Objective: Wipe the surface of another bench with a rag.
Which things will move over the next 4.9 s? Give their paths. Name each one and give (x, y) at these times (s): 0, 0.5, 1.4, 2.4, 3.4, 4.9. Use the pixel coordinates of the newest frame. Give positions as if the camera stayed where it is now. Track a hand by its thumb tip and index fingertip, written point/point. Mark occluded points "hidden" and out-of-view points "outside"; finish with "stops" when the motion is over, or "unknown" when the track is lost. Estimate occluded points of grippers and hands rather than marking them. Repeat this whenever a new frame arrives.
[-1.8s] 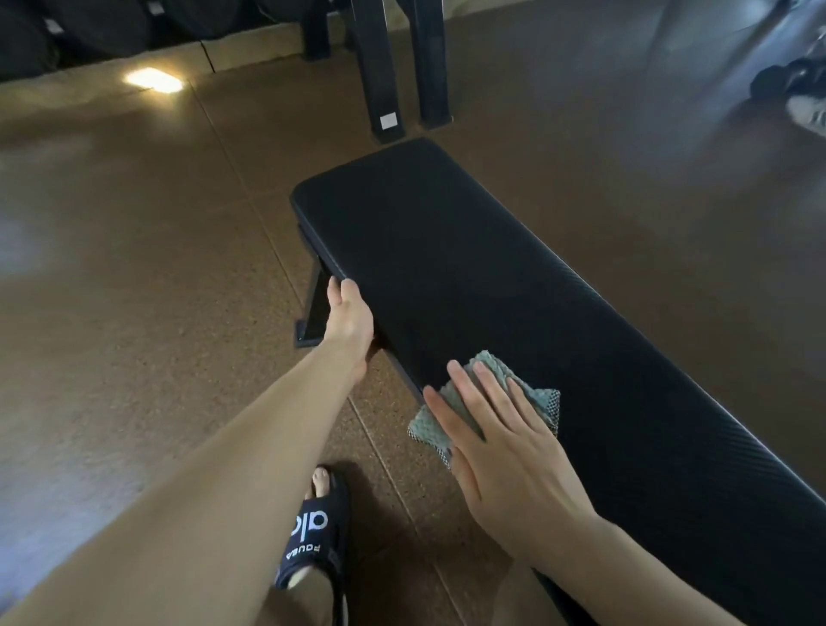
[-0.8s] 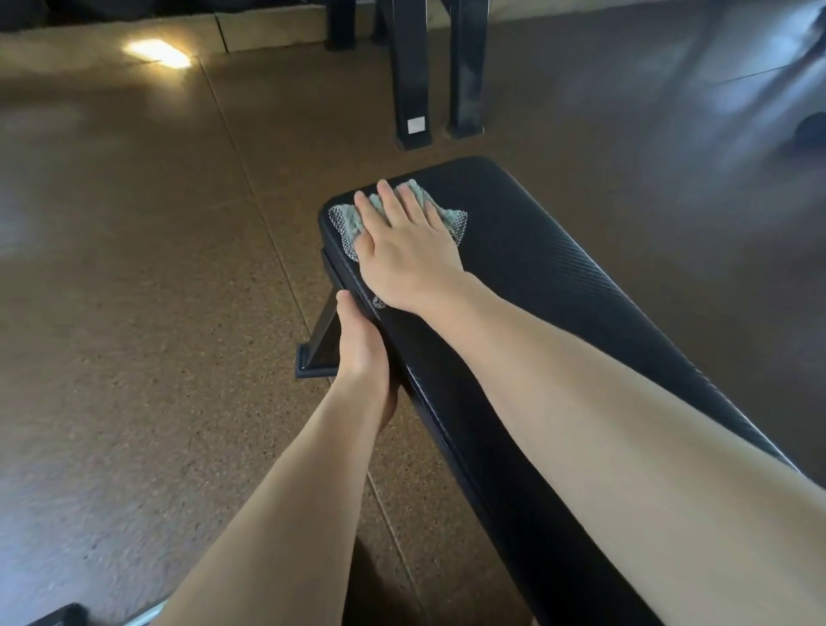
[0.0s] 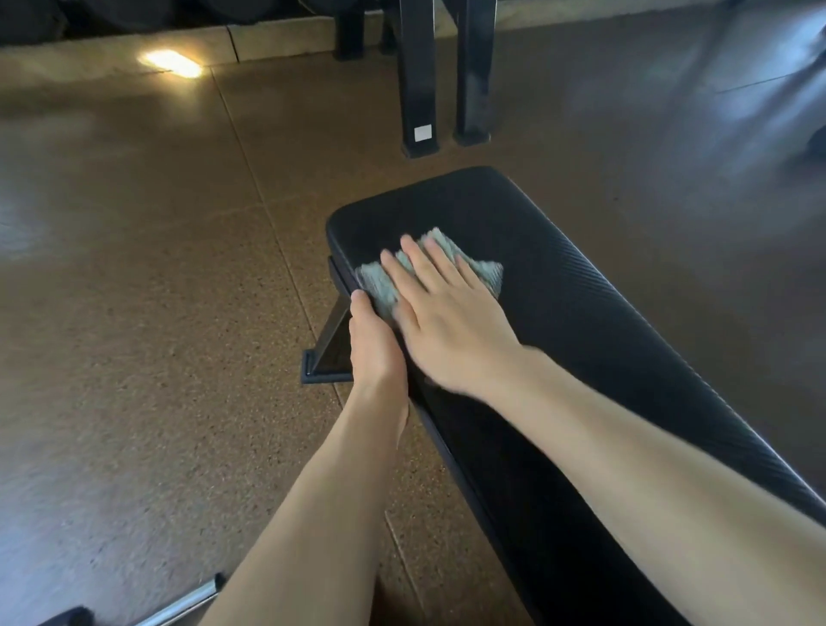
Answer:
gray-green cleaning rag: (429, 274) (389, 212) (507, 240) (564, 360) (545, 351) (558, 287)
left hand: (365, 283)/(386, 294) (365, 281)/(375, 290) (361, 284)/(359, 284) (437, 327)/(407, 292) stops
right hand: (403, 296)/(393, 249) (365, 214)/(353, 182) (483, 250)/(470, 214) (540, 384)/(517, 328) (517, 383)/(494, 326) (535, 293)/(525, 252)

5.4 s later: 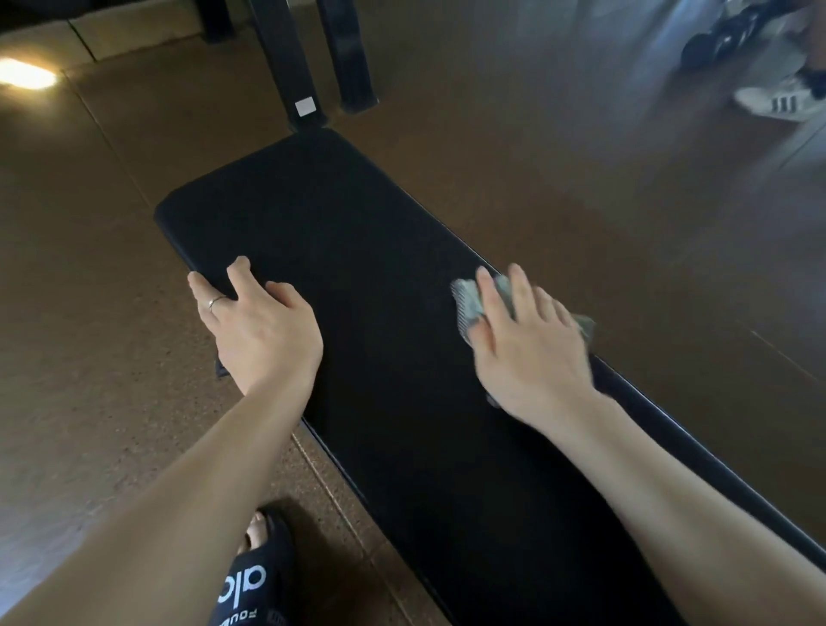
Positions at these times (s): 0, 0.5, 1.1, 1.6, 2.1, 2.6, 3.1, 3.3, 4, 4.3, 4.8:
gray-green cleaning rag: (514, 316) (487, 345) (497, 345) (408, 459) (356, 400) (197, 210) (351, 182) (388, 319) (330, 353) (460, 310) (504, 304)
left hand: (263, 286)/(241, 263) (260, 288)/(241, 263) (258, 281)/(246, 261) (212, 310)/(208, 280) (209, 312)/(215, 287) (201, 274)/(228, 291) (190, 272)/(200, 283) (190, 274)/(191, 289) (191, 272)/(185, 299) (238, 321)/(228, 315) (242, 330)/(238, 318)
right hand: (475, 313)/(485, 267) (461, 363)/(453, 307) (471, 371)/(466, 310) (385, 542)/(362, 456) (346, 470)/(316, 398) (169, 225)/(154, 199) (334, 193)/(328, 159) (367, 359)/(354, 301) (308, 402)/(293, 346) (440, 346)/(435, 294) (498, 318)/(493, 276)

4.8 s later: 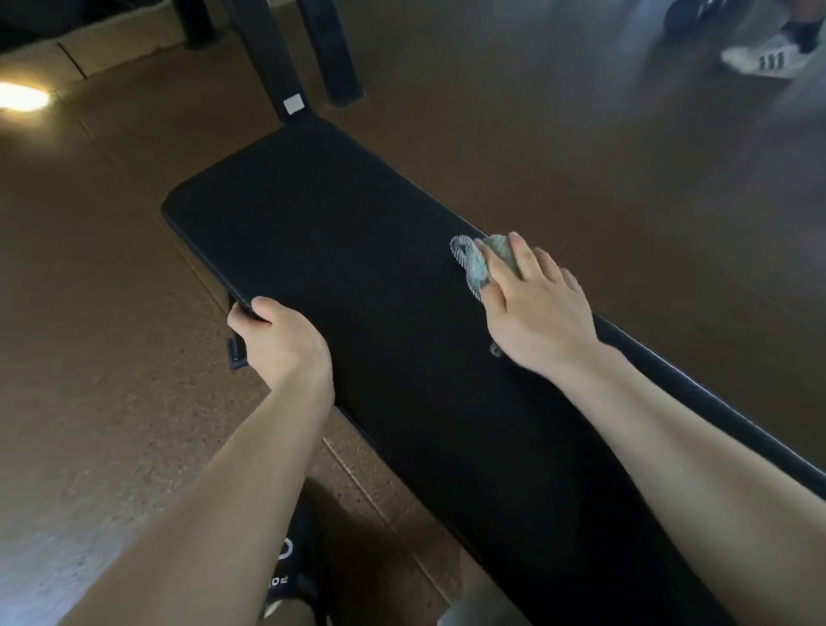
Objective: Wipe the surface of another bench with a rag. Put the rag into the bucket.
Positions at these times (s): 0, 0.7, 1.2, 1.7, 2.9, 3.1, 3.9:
gray-green cleaning rag: (497, 267) (386, 303) outside hidden hidden hidden hidden
left hand: (254, 308)/(248, 300) (260, 310)/(238, 310) outside unknown
right hand: (492, 279)/(485, 242) (339, 348)/(356, 291) outside unknown

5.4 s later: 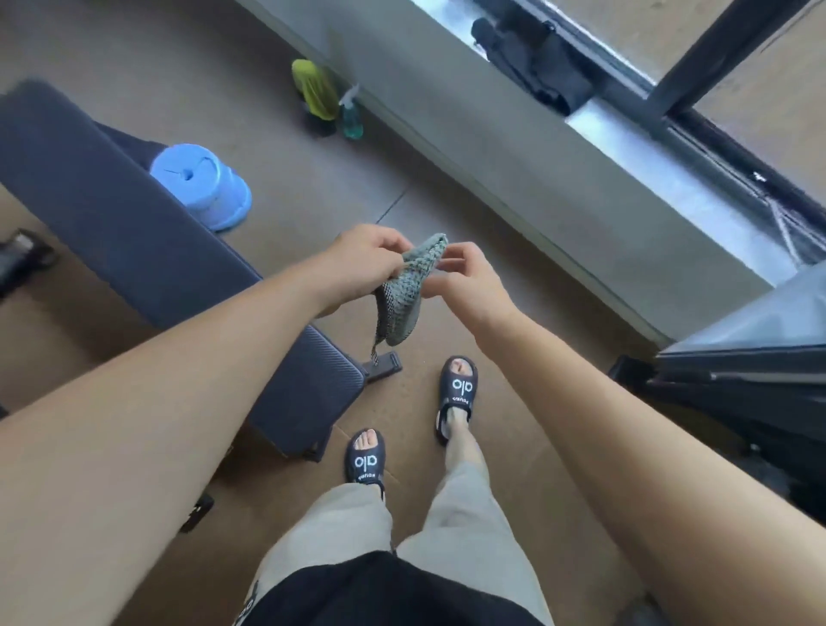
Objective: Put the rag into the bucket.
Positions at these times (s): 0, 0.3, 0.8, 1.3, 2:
gray-green cleaning rag: (405, 290) (400, 190) (264, 87) (181, 51) (194, 167)
left hand: (393, 278)/(419, 271) (357, 168)/(369, 150) (225, 88)/(229, 80) (135, 55)/(138, 45) (177, 183)/(173, 180)
right hand: (426, 289)/(433, 260) (405, 185)/(404, 185) (266, 75)/(278, 63) (193, 48)/(191, 38) (188, 152)/(188, 149)

